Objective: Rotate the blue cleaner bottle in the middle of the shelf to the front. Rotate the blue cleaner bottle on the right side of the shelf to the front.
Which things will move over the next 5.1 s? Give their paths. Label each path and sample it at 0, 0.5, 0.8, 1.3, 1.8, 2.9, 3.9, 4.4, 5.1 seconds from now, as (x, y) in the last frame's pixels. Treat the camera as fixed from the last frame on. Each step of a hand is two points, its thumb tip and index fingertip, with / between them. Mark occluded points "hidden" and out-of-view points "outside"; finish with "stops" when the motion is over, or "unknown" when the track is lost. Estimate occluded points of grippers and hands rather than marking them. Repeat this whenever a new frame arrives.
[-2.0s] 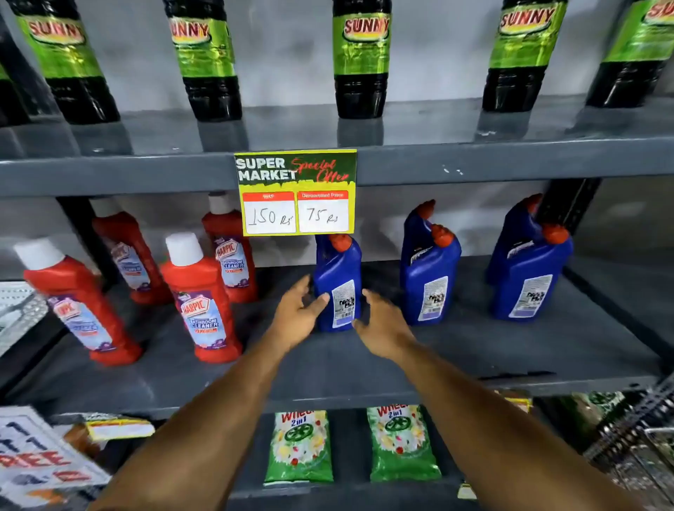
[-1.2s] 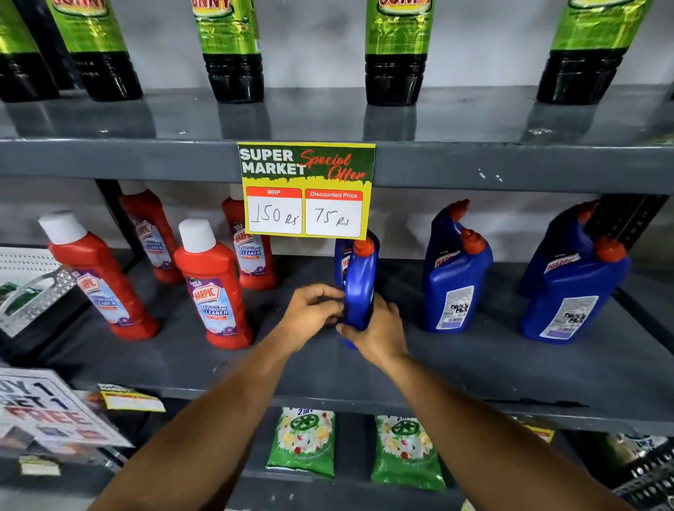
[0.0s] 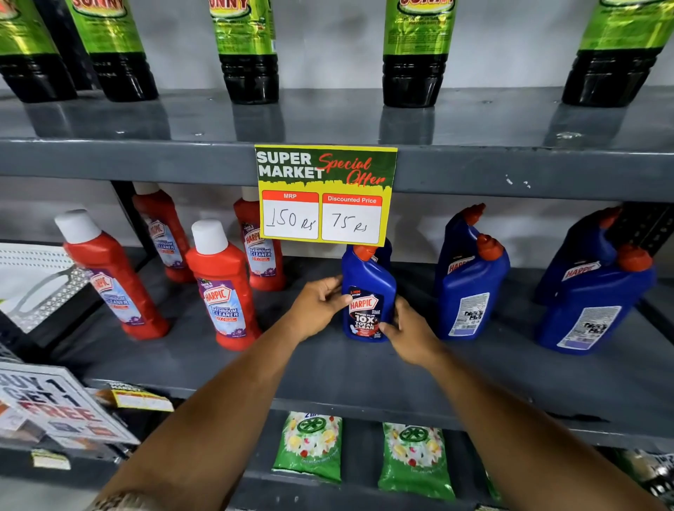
blue Harpic cleaner bottle: (368, 296) (365, 311) (365, 309) (365, 296) stops
left hand: (350, 299)/(353, 278) (345, 318)/(350, 296) (345, 317)/(349, 296) (347, 302)/(351, 282) (390, 386)/(381, 379) (442, 316)/(455, 304) (461, 305)/(453, 280) (450, 305)/(446, 292) (584, 296)/(560, 272)
right hand: (378, 324)/(383, 297) (378, 342)/(381, 313) (378, 342)/(380, 314) (378, 325)/(382, 298) (426, 337)/(435, 347) (452, 335)/(468, 305) (468, 334)/(474, 297) (485, 332)/(477, 298) (585, 349)/(612, 339)

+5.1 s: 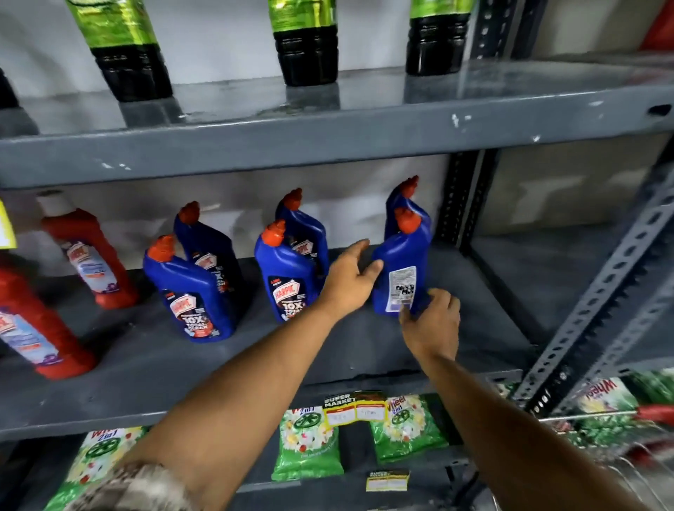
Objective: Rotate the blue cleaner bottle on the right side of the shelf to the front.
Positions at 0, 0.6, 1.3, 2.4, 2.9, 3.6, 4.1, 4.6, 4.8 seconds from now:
blue Harpic cleaner bottle: (400, 268) (404, 266) (411, 264) (410, 262) (411, 264) (415, 271) (421, 284) stops
left hand: (382, 262)/(370, 243) (403, 252)/(396, 239) (400, 249)/(404, 227) (406, 252)/(394, 233) (402, 262)/(399, 241) (404, 261)/(406, 246) (408, 275)/(410, 260) (405, 278)/(406, 258) (403, 278)/(403, 253)
right hand: (403, 310)/(427, 296) (374, 306)/(429, 280) (403, 304)/(416, 276) (424, 301)/(421, 275) (426, 296)/(427, 267) (435, 287)/(438, 272) (442, 298)/(440, 282) stops

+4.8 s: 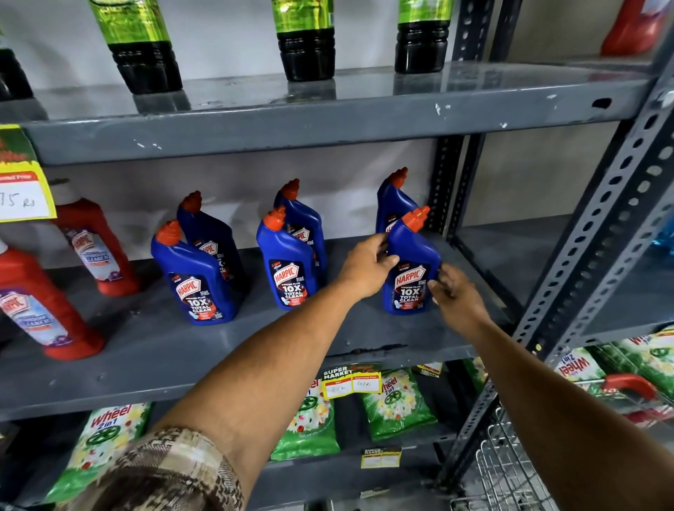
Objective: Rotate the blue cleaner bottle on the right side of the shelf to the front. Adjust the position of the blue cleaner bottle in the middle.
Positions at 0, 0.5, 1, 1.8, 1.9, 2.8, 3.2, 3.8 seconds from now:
blue Harpic cleaner bottle: (194, 278) (194, 278) (194, 278) (194, 278) (194, 278) (194, 278) (192, 281) (189, 293)
blue Harpic cleaner bottle: (288, 262) (288, 262) (288, 262) (294, 276) stops
left hand: (395, 259)/(394, 237) (355, 288)/(352, 283) (264, 272)/(252, 259) (272, 282)/(277, 271) (272, 283)/(276, 273) (168, 294)/(164, 283) (171, 289)/(180, 288) (166, 302)/(176, 294)
right hand: (428, 283)/(430, 264) (403, 295)/(405, 280) (306, 282)/(313, 249) (315, 286)/(318, 264) (315, 286)/(320, 264) (216, 290)/(225, 262) (211, 289)/(217, 267) (210, 298)/(217, 275)

